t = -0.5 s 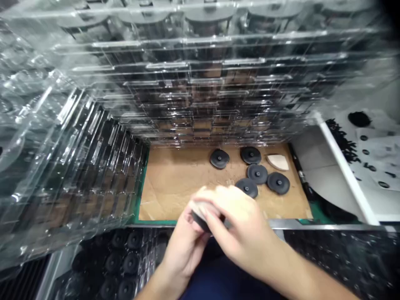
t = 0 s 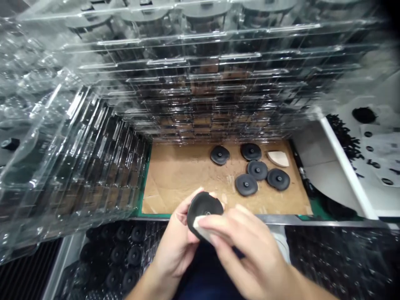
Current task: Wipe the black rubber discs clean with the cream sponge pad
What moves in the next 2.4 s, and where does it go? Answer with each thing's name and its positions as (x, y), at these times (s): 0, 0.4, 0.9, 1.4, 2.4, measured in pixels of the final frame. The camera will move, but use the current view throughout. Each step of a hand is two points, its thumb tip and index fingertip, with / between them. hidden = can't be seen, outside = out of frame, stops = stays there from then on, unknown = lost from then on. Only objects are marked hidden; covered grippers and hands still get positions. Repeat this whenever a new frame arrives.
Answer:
black rubber disc: (205, 214) (203, 209) (203, 206) (197, 198) (220, 207)
cream sponge pad: (204, 227) (216, 235) (215, 222) (214, 215) (251, 208)
left hand: (211, 226)/(207, 189) (214, 225)/(198, 185) (209, 212)/(195, 183) (194, 204)/(191, 181) (220, 218)/(215, 185)
right hand: (216, 222)/(201, 213) (228, 231)/(215, 219) (227, 222)/(212, 212) (217, 206)/(209, 205) (253, 204)/(244, 197)

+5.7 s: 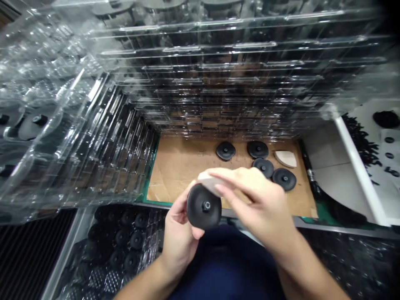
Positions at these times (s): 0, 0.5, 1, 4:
black rubber disc: (204, 207) (198, 202) (204, 210) outside
cream sponge pad: (210, 182) (236, 185) (191, 222) hidden
left hand: (205, 230)/(195, 187) (198, 224)/(190, 180) (202, 227)/(206, 185) outside
right hand: (221, 194)/(205, 186) (230, 192)/(221, 178) (214, 229)/(194, 219) unknown

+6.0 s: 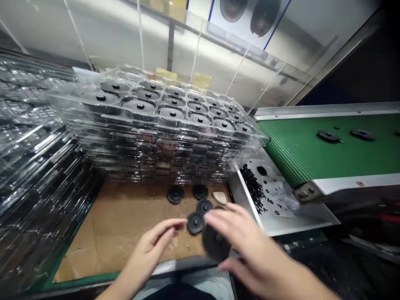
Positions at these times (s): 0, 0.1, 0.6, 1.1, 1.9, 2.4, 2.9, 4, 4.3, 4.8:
cream sponge pad: (152, 238) (152, 238) (152, 238) (152, 242) (140, 236) (157, 234) (168, 232) (128, 262) (138, 258) (169, 249)
black rubber disc: (216, 238) (188, 280) outside (98, 258) (147, 261) (167, 295) (153, 252) (141, 254) (151, 250) (150, 253)
left hand: (172, 231)/(179, 225) (183, 254)/(201, 249) (137, 297)/(159, 281) (75, 266)/(96, 241) (146, 267)/(152, 236) (177, 262)/(178, 248) (145, 251)/(158, 233) (142, 267)/(144, 240) (153, 263)/(152, 235) (154, 260)/(147, 230)
right hand: (222, 248)/(212, 207) outside/(177, 257) outside/(107, 298) (151, 244)/(150, 234) (146, 250)/(133, 243) (168, 260)/(143, 281) (168, 227)/(161, 224) (141, 251)/(127, 247) (153, 251)/(140, 247) (168, 259)/(156, 258)

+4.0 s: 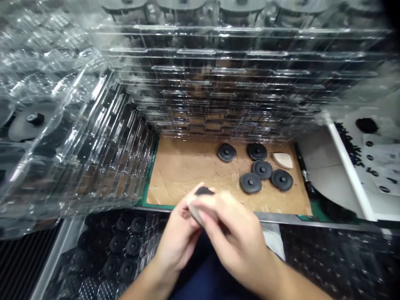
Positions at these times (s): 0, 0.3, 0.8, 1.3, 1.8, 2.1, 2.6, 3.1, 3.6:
cream sponge pad: (198, 210) (208, 210) (236, 205) (218, 213) (215, 205) (234, 239) (217, 220) (233, 208) (217, 193)
black rubber disc: (205, 203) (215, 201) (215, 204) (202, 192) (202, 197) (202, 200) (206, 206) (222, 220) (194, 208)
left hand: (210, 215)/(204, 190) (221, 215)/(212, 187) (221, 212)/(207, 182) (194, 199)/(198, 176) (206, 213)/(198, 180) (199, 216)/(196, 181) (217, 220)/(209, 190) (212, 237)/(222, 193) (179, 218)/(196, 187)
right hand: (209, 203)/(194, 197) (223, 207)/(208, 200) (237, 215)/(224, 211) (222, 209)/(215, 211) (223, 205)/(210, 207) (230, 229)/(223, 232) (212, 215)/(195, 211) (249, 213)/(228, 208) (219, 189)/(214, 184)

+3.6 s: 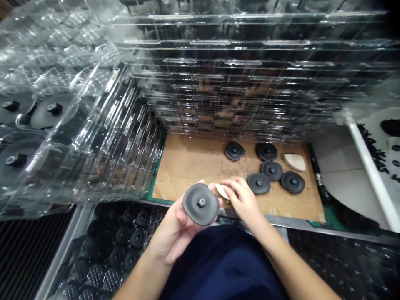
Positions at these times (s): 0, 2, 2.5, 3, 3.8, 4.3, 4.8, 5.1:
cream sponge pad: (223, 192) (237, 202) (225, 204) (192, 202) (205, 225) (245, 188) (221, 187) (219, 186)
black rubber disc: (201, 204) (222, 226) (225, 228) (218, 229) (210, 207) (215, 211) (220, 213) (242, 216)
left hand: (186, 212)/(203, 184) (219, 240)/(226, 198) (232, 228)/(235, 204) (219, 229)/(225, 192) (215, 217)/(209, 182) (208, 225)/(210, 184) (197, 217)/(214, 180) (240, 234)/(220, 188)
right hand: (225, 188)/(220, 183) (242, 198)/(232, 188) (237, 210)/(212, 208) (235, 215)/(207, 210) (219, 234)/(197, 228) (253, 190)/(242, 183) (239, 202)/(228, 194) (276, 214)/(276, 200)

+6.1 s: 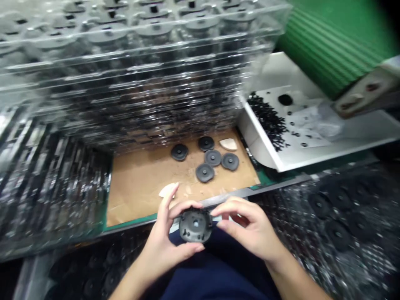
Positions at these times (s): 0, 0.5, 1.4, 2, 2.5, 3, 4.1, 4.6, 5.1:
cream sponge pad: (168, 191) (168, 191) (168, 191) (168, 191) (168, 191) hidden (161, 172) (120, 190) (168, 182)
black rubber disc: (196, 225) (398, 209) hidden hidden hidden hidden hidden hidden hidden
black rubber disc: (230, 162) (230, 162) (230, 162) (185, 219) (160, 211) (150, 194) (147, 187) (162, 188) (166, 199)
left hand: (200, 240)/(175, 184) (241, 241)/(246, 225) (213, 252)/(217, 234) (147, 219)/(177, 232) (123, 207)/(154, 203) (118, 197)/(135, 179) (125, 189)/(135, 176) (145, 192)/(152, 176) (141, 201)/(155, 178)
right hand: (212, 225)/(206, 217) outside (247, 185)/(246, 176) (182, 241)/(157, 208) (167, 212)/(137, 208) (169, 189)/(162, 189) (154, 180)/(148, 177) (135, 192)/(115, 186) (164, 184)/(153, 182)

